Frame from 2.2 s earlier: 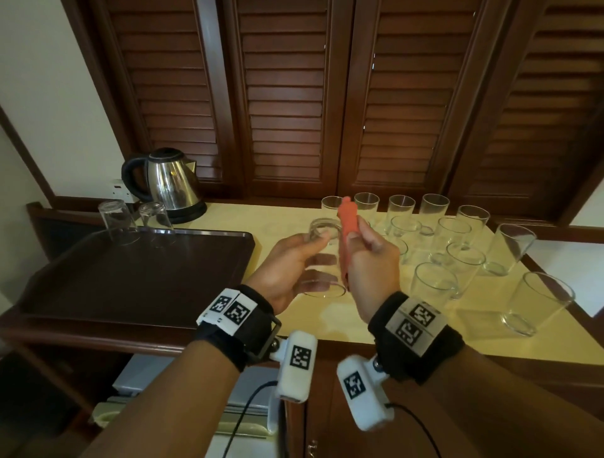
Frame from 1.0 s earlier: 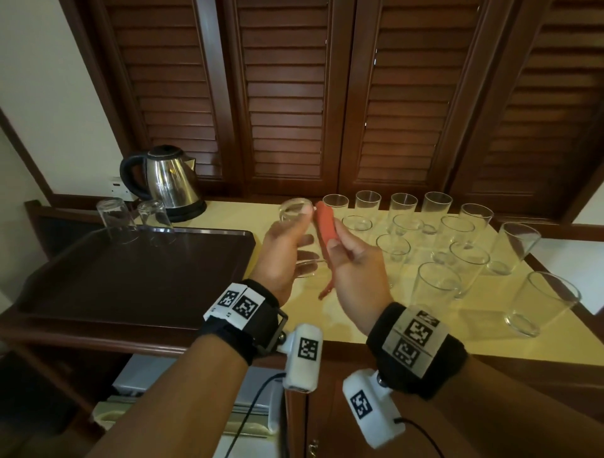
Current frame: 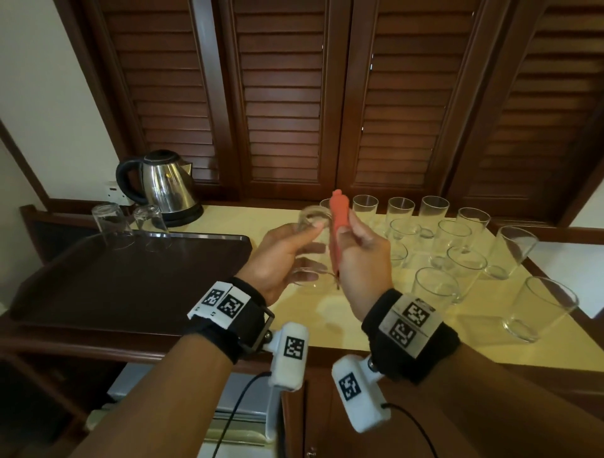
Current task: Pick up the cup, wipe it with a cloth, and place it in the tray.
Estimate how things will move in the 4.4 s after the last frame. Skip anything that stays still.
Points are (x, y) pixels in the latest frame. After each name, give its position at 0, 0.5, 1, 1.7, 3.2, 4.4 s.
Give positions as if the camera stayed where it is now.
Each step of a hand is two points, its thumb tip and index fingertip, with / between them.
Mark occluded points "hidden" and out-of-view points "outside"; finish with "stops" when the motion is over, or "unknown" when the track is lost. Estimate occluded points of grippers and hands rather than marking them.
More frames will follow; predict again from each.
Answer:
clear drinking glass: (315, 246) (324, 254) (311, 249) (309, 254) (307, 276) (317, 267)
red cloth: (338, 222) (345, 224) (328, 225) (303, 227) (310, 252) (314, 241)
left hand: (317, 219)/(322, 226) (321, 222)/(328, 234) (320, 225)/(324, 234) (322, 263)/(301, 225) (321, 286)/(302, 249) (325, 278)/(309, 238)
right hand: (339, 229)/(341, 203) (348, 228)/(347, 204) (338, 228)/(336, 203) (326, 236)/(305, 221) (336, 255)/(310, 245) (342, 254)/(315, 240)

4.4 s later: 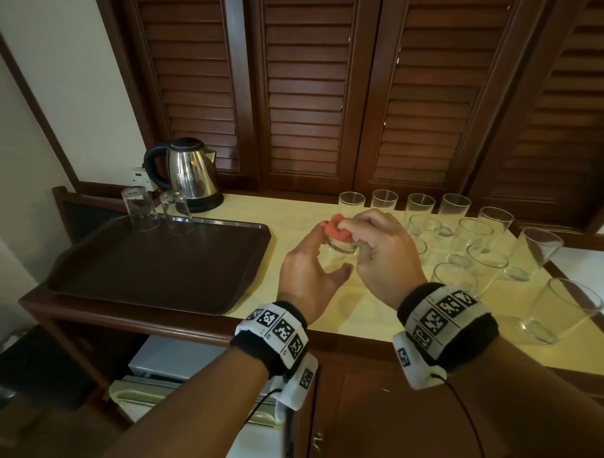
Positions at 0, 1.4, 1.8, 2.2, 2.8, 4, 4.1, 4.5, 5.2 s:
clear drinking glass: (337, 255) (327, 255) (332, 245) (324, 251) (321, 256) (293, 244) (311, 255) (306, 249) (291, 251)
red cloth: (336, 229) (328, 236) (344, 225) (328, 233) (330, 237) (305, 265) (308, 266) (310, 258) (293, 265)
left hand: (344, 266)/(331, 227) (340, 267)/(328, 228) (343, 260)/(331, 223) (340, 262)/(327, 224) (338, 267)/(322, 228) (286, 223)/(282, 236) (302, 229)/(291, 240) (297, 220)/(280, 224) (279, 228)/(267, 231)
right hand: (363, 243)/(338, 228) (357, 245)/(329, 234) (370, 232)/(345, 217) (360, 243)/(333, 231) (356, 244)/(331, 231) (314, 298)/(301, 255) (317, 298)/(294, 254) (319, 278)/(284, 247) (297, 285)/(269, 234)

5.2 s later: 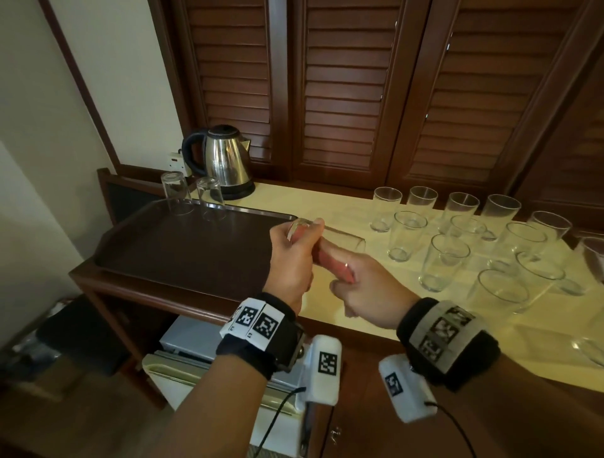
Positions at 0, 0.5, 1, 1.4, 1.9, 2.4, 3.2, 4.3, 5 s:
clear drinking glass: (327, 246) (290, 233) (264, 227) (254, 228) (262, 228) (255, 230) (247, 234) (254, 241) (252, 245)
red cloth: (330, 261) (288, 250) (258, 236) (248, 237) (252, 239) (244, 245) (238, 246) (246, 254) (246, 258)
left hand: (318, 221)/(303, 223) (288, 206)/(274, 204) (257, 206)/(248, 198) (245, 205)/(240, 199) (253, 201)/(245, 197) (250, 209)/(239, 200) (241, 214)/(232, 201) (249, 222)/(242, 210) (247, 221)/(237, 212)
right hand: (333, 281)/(308, 227) (292, 270)/(257, 227) (252, 266)/(237, 221) (241, 265)/(230, 230) (261, 261)/(224, 222) (241, 266)/(218, 226) (229, 277)/(214, 231) (238, 283)/(221, 252) (243, 283)/(219, 252)

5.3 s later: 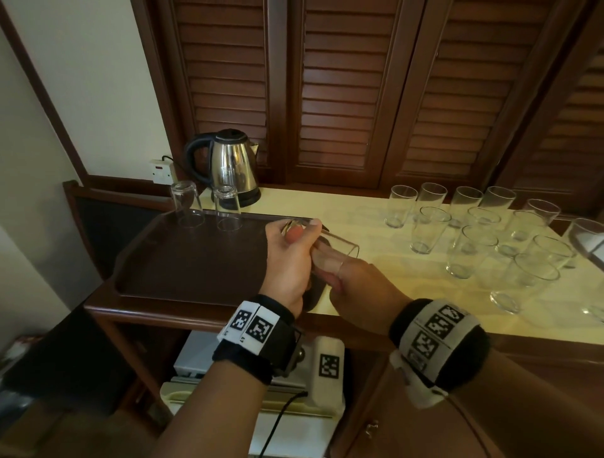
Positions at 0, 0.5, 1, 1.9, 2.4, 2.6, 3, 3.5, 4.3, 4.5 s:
right hand: (329, 283)/(291, 238) (319, 284)/(299, 240) (326, 281)/(296, 245) (313, 281)/(288, 236) (318, 286)/(303, 257) (323, 285)/(291, 249) (323, 284)/(292, 237) (315, 285)/(300, 233) (314, 287)/(297, 261) (318, 284)/(285, 246)

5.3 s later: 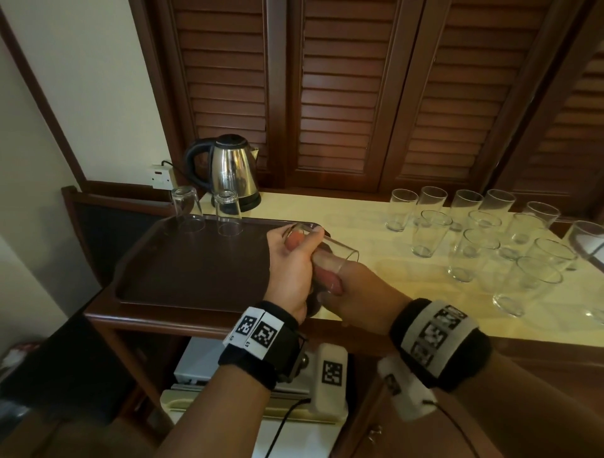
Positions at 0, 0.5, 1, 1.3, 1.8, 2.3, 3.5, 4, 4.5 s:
red cloth: (322, 270) (326, 267) (322, 264) (327, 262) (316, 264) (323, 264) (329, 262) (334, 251) hidden
left hand: (319, 231)/(300, 223) (326, 241)/(303, 228) (315, 229)/(305, 228) (314, 227)/(302, 224) (311, 226)/(302, 228) (315, 230)/(302, 227) (319, 230)/(305, 227) (324, 228)/(315, 230) unknown
right hand: (319, 288)/(294, 253) (318, 291)/(306, 270) (329, 287)/(296, 255) (325, 286)/(303, 251) (326, 290)/(286, 250) (315, 290)/(297, 251) (320, 290)/(302, 251) (325, 272)/(319, 253) unknown

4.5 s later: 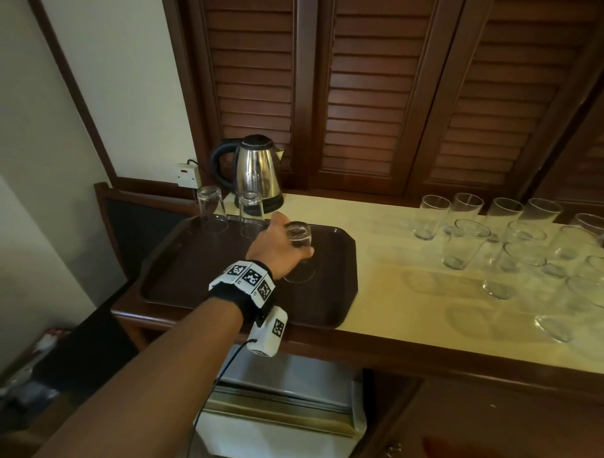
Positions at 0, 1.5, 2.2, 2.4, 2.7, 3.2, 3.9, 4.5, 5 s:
red cloth: hidden hidden hidden hidden hidden hidden (429, 292) (495, 244) (533, 230)
clear drinking glass: (463, 246) (463, 246) (463, 246) hidden hidden hidden (390, 287) (453, 243) (491, 252)

